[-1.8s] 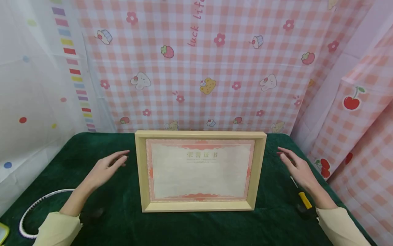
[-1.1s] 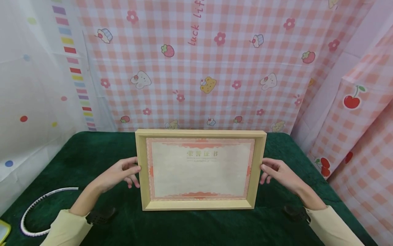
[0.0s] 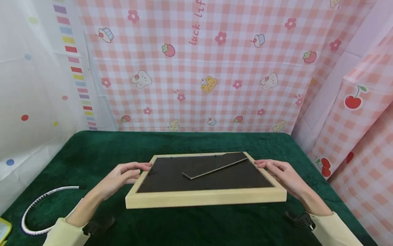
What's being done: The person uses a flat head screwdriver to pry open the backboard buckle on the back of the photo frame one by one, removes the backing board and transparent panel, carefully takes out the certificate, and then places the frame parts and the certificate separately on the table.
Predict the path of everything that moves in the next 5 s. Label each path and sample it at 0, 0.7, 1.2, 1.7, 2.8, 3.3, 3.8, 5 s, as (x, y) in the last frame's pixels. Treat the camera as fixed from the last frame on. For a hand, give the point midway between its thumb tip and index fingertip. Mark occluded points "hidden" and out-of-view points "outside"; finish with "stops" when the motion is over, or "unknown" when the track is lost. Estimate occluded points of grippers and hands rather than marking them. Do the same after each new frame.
wooden photo frame: (203, 176) (200, 190) (200, 193) (200, 193) (203, 193) (207, 193) (209, 195) (206, 192)
left hand: (147, 167) (152, 175) (155, 178) (155, 203) (149, 186) (156, 167) (167, 164) (172, 159)
right hand: (258, 163) (247, 174) (244, 176) (241, 163) (250, 169) (247, 181) (241, 183) (239, 179)

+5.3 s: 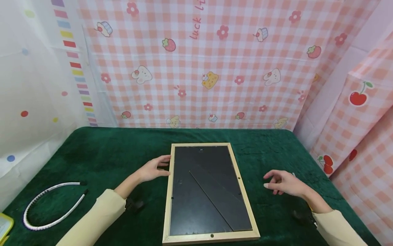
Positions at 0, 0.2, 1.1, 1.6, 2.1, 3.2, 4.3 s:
yellow-handled screwdriver: (305, 193) (305, 193) (291, 182) (284, 168) (256, 166) (196, 189) (197, 191)
right hand: (261, 178) (281, 183) (293, 185) (285, 162) (262, 159) (203, 181) (204, 185)

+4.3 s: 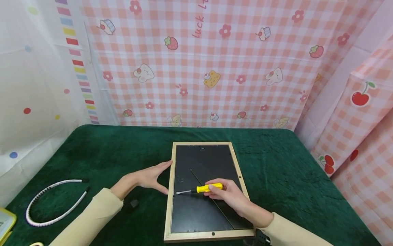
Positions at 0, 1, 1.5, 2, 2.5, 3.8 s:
yellow-handled screwdriver: (200, 189) (198, 193) (197, 193) (196, 191) (195, 189) (189, 187)
right hand: (205, 183) (203, 186) (203, 186) (201, 183) (199, 181) (189, 181)

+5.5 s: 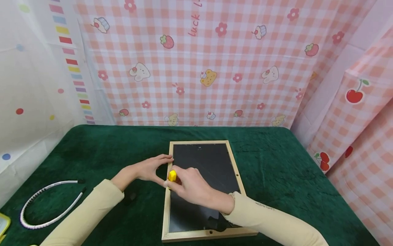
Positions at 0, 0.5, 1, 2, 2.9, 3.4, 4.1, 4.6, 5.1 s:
wooden photo frame: (204, 187) (204, 187) (204, 187) (198, 183) (198, 182) (208, 187) (212, 190) stops
yellow-handled screwdriver: (172, 178) (196, 170) (246, 175) (248, 182) (258, 185) (259, 163) (251, 155) (243, 154) (197, 175)
left hand: (172, 169) (172, 168) (173, 151) (162, 144) (150, 156) (156, 186) (159, 198) (165, 156) (169, 156)
right hand: (169, 180) (195, 164) (244, 166) (246, 173) (256, 173) (257, 154) (249, 147) (242, 147) (203, 169)

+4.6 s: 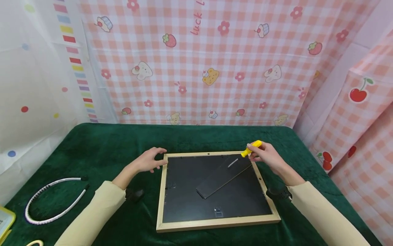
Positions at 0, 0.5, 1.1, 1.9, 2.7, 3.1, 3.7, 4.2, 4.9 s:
yellow-handled screwdriver: (245, 153) (199, 174) (189, 180) (189, 181) (189, 182) (188, 183) (186, 181) (181, 179) (169, 171)
left hand: (167, 155) (171, 155) (170, 155) (166, 161) stops
right hand: (243, 146) (204, 167) (193, 173) (193, 175) (193, 176) (192, 176) (189, 174) (180, 173) (166, 172)

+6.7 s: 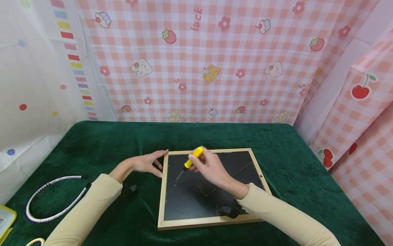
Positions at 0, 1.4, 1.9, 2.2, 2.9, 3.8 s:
wooden photo frame: (215, 187) (210, 191) (200, 184) (198, 185) (206, 188) (220, 189)
yellow-handled screwdriver: (189, 164) (262, 172) (268, 180) (268, 183) (261, 163) (248, 148)
left hand: (167, 160) (166, 159) (154, 160) (152, 164) (162, 184) (174, 193)
right hand: (189, 155) (258, 161) (264, 168) (263, 171) (257, 153) (240, 138)

